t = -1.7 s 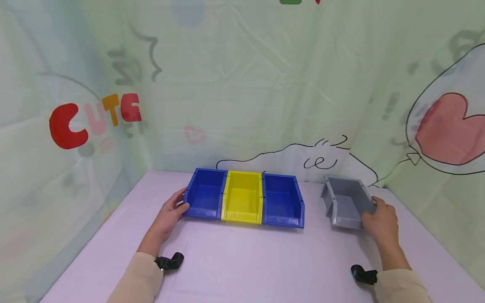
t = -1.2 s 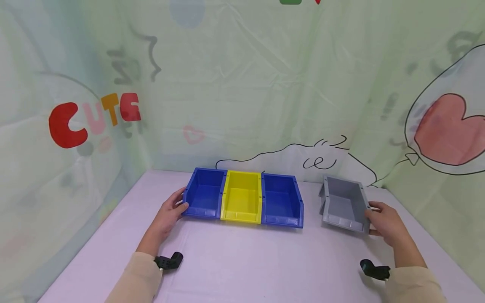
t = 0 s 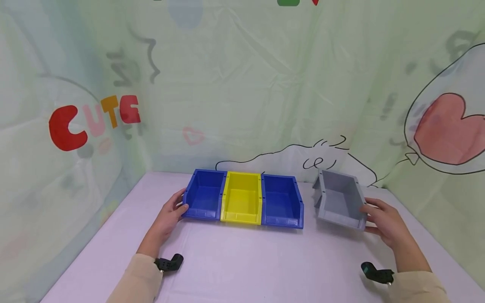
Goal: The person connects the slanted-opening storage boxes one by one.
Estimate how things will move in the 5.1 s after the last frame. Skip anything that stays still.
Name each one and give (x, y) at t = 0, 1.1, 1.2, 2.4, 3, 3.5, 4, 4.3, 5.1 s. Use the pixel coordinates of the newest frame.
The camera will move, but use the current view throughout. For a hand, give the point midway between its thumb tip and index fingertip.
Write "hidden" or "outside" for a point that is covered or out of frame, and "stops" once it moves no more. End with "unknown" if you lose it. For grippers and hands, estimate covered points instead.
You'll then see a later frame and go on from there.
gray storage box: (339, 199) (327, 193) stops
right hand: (375, 201) (360, 195) (359, 195) (357, 193) (355, 192) (355, 192) (352, 184) (346, 183) (326, 188)

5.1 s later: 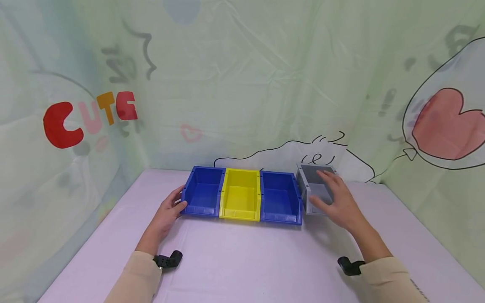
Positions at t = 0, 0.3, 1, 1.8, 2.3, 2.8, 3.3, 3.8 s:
right hand: (324, 185) (315, 190) (311, 195) (311, 197) stops

